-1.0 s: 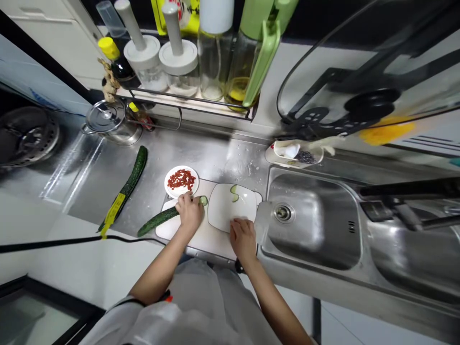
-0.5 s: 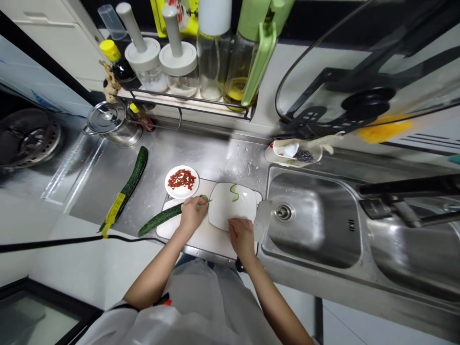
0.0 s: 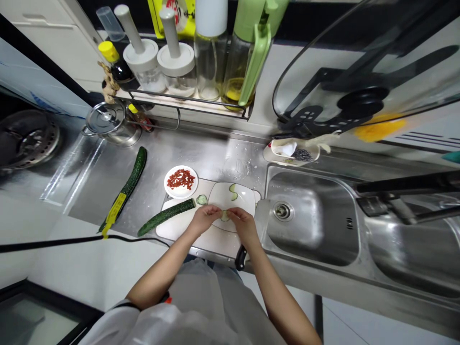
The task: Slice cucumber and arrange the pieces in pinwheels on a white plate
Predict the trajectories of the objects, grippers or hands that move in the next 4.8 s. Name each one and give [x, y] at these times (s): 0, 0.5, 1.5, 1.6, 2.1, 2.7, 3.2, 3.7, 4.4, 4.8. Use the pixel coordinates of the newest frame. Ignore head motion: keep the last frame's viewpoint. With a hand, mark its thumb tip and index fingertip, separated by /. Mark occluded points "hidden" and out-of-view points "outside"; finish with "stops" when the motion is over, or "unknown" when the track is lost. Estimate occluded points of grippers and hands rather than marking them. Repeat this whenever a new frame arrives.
thin cucumber slice: [224, 215] [229, 217] [233, 190] stops
left hand: [224, 212]/[222, 213] [228, 214]/[227, 212] [229, 194]/[228, 190] [229, 194]/[228, 189] [230, 193]/[229, 188] [229, 194]/[229, 189] [230, 194]/[229, 190] [217, 193]/[219, 188] [200, 203]/[200, 196] [200, 203]/[203, 196]
right hand: [228, 212]/[226, 213] [233, 215]/[230, 216] [239, 190]/[237, 193] [239, 190]/[237, 193] [238, 190]/[237, 191] [237, 190]/[237, 190] [237, 190]/[237, 191] [243, 193]/[241, 192] [230, 230]/[227, 230] [230, 232]/[226, 232]

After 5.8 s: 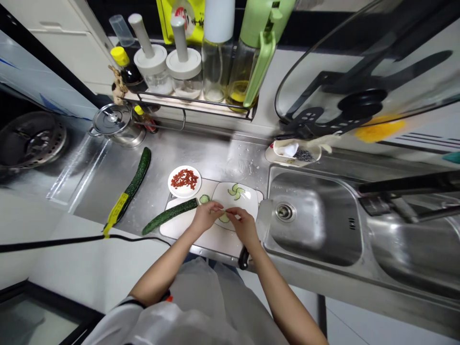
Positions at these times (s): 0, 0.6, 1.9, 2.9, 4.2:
thin cucumber slice: [224, 216] [239, 218] [249, 208] [249, 209] [253, 210]
left hand: [223, 212]/[223, 209] [240, 214]/[239, 214] [245, 211]/[244, 207] [249, 214]/[248, 212] [248, 214]/[250, 210]
right hand: [229, 213]/[226, 211] [244, 216]/[241, 216] [254, 207]/[252, 206] [254, 212]/[250, 209] [259, 212]/[256, 208]

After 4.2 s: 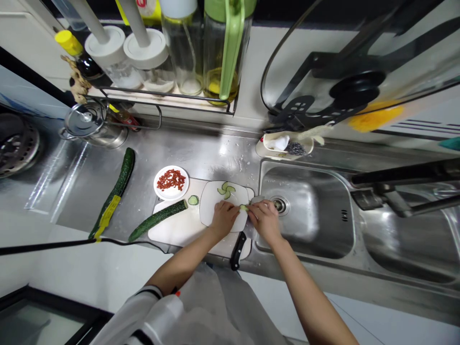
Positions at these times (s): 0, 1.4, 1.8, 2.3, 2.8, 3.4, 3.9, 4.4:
thin cucumber slice: hidden hidden hidden hidden hidden hidden [194, 199] [212, 214]
left hand: [238, 213]/[241, 208] [189, 203]/[190, 199] [190, 202]/[190, 199] [190, 203]/[190, 201] [190, 202]/[191, 200] [191, 202]/[191, 200] [192, 203]/[191, 202] [209, 217]/[211, 215]
right hand: [249, 211]/[247, 206] [242, 220]/[240, 216] [237, 223]/[235, 219] [236, 224]/[234, 220] [235, 225]/[233, 221] [234, 227]/[232, 222] [235, 226]/[232, 222] [217, 212]/[216, 217]

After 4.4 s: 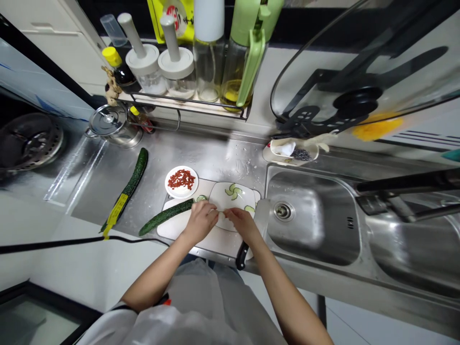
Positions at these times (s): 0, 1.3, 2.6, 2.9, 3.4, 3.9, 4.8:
thin cucumber slice: [221, 213] [241, 221] [246, 210] stops
left hand: [218, 215]/[219, 214] [243, 219]/[239, 218] [242, 205]/[246, 206] stops
right hand: [225, 210]/[224, 216] [243, 222]/[241, 223] [251, 215]/[247, 213] [251, 213]/[246, 211] [251, 216]/[247, 211] [250, 216]/[245, 216] [245, 223]/[243, 215]

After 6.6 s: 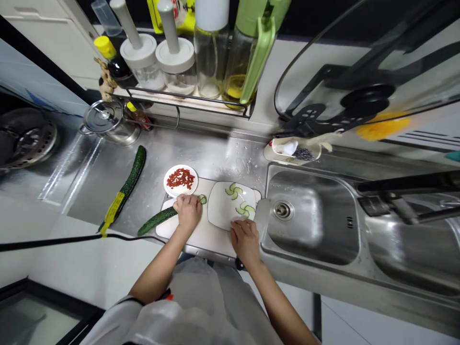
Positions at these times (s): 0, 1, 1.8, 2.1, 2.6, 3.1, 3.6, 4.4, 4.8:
thin cucumber slice: [202, 199] [228, 219] stops
left hand: [198, 202]/[198, 201] [226, 209]/[224, 220] [226, 216]/[229, 211] [227, 217]/[229, 213] [227, 217]/[228, 217] [226, 217]/[228, 216] [225, 216]/[228, 214] [199, 203]/[198, 198] [199, 203]/[198, 198]

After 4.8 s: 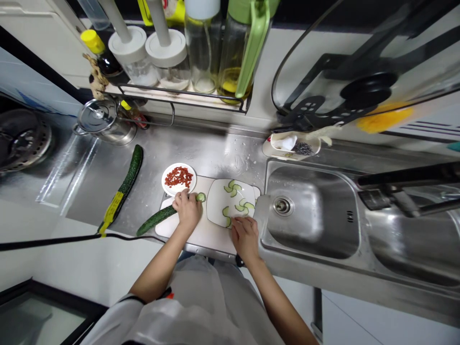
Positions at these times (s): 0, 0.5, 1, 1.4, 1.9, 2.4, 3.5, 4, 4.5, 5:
thin cucumber slice: hidden hidden [202, 197] [224, 215] [227, 220] [230, 212] [227, 216] stops
left hand: [198, 201]/[197, 196] [196, 197]/[197, 196] [203, 202]/[204, 202] [225, 215]/[221, 216] [227, 211]/[228, 217] [226, 213]/[223, 211] [222, 218]/[226, 217] [222, 218]/[224, 216] [211, 207]/[213, 204] [197, 199]/[195, 197]
right hand: [235, 226]/[230, 218] [235, 226]/[229, 219] [234, 223]/[229, 218] [228, 214]/[225, 212] [231, 219]/[229, 219] [235, 214]/[233, 215] [232, 213]/[231, 215] [231, 213]/[231, 215] [233, 217]/[231, 217] [233, 219]/[232, 219]

